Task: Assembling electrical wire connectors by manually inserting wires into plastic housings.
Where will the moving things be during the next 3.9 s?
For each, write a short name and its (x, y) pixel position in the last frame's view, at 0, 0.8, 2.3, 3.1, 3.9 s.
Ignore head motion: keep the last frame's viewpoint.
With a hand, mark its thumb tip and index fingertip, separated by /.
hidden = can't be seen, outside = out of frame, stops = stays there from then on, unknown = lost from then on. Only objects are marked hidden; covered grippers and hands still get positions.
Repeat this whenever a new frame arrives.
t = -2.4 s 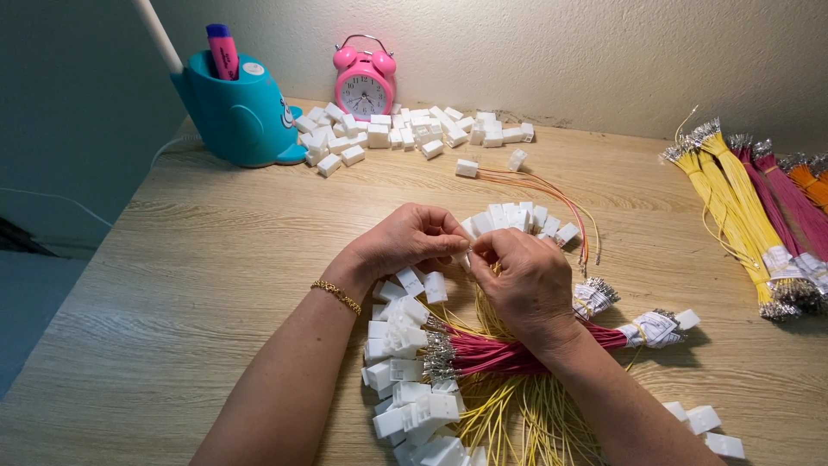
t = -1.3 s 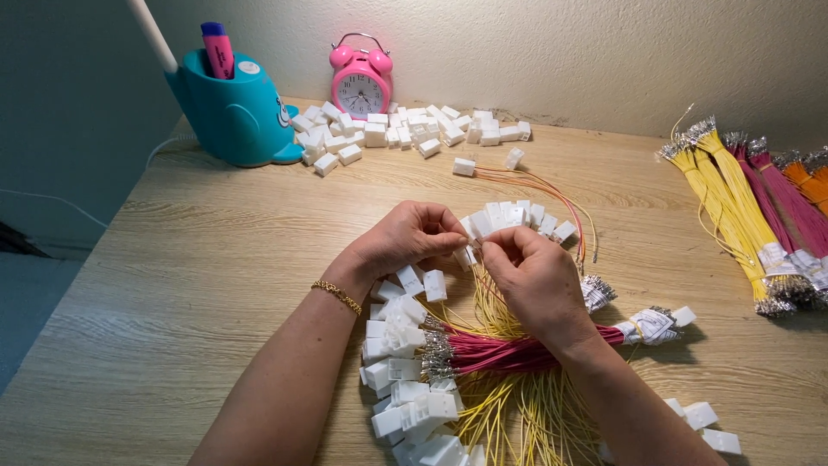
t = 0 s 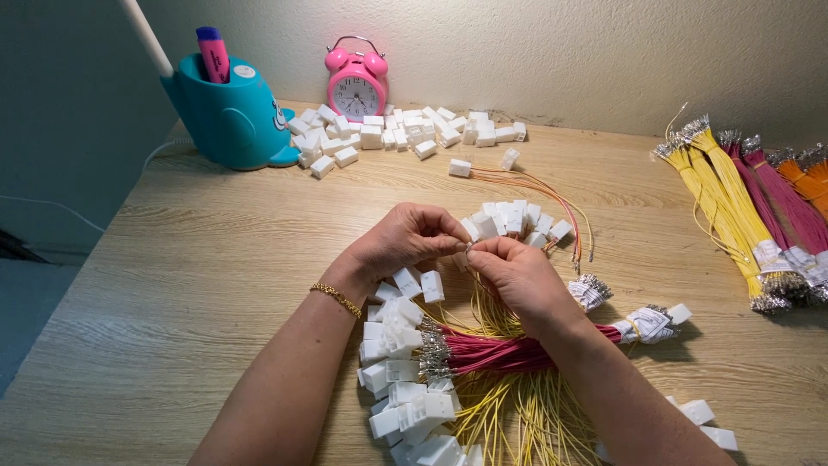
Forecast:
left hand: (467, 256)/(470, 243) (467, 258)/(470, 246) (446, 237)/(464, 224) (458, 231)/(470, 232) (463, 235)/(471, 234)
right hand: (465, 256)/(470, 254) (468, 261)/(470, 259) (482, 271)/(480, 276) (487, 267)/(488, 278) (485, 263)/(492, 277)

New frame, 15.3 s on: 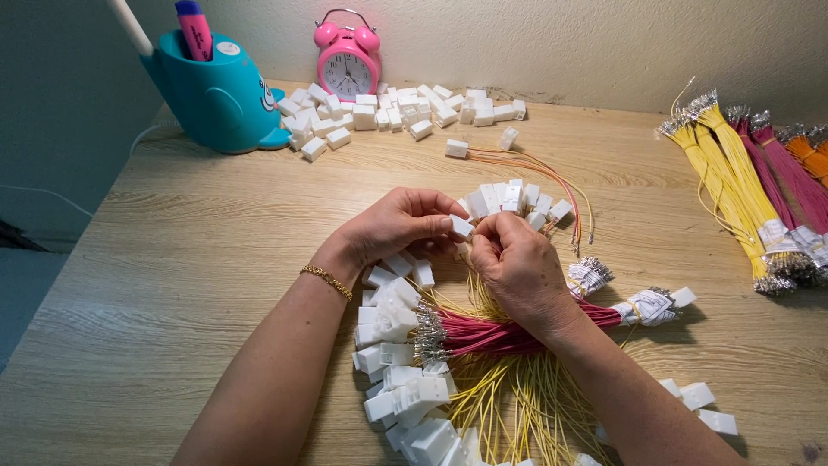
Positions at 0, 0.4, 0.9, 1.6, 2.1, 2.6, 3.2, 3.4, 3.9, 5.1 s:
yellow wire with metal terminal: (471, 241) (471, 241) (471, 242) (472, 238) (472, 238) (473, 238) (474, 237) (474, 237) (482, 227) (467, 236)

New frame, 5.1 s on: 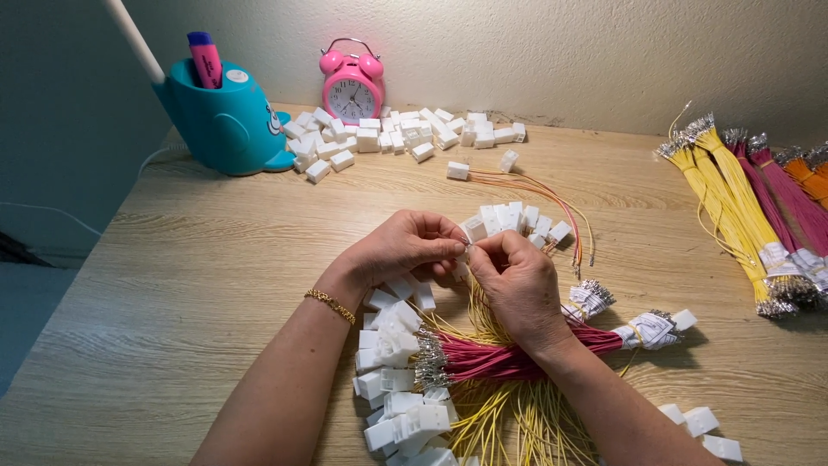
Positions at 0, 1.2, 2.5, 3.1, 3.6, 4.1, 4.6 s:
left hand: (465, 253)/(467, 246) (465, 253)/(462, 251) (465, 256)/(471, 245) (451, 250)/(464, 239) (449, 248)/(465, 230) (449, 253)/(467, 232) (454, 237)/(465, 235)
right hand: (474, 252)/(475, 252) (470, 252)/(471, 252) (471, 252)/(468, 260) (478, 269)/(477, 276) (478, 273)/(480, 282) (487, 265)/(485, 271) (465, 278)/(464, 284)

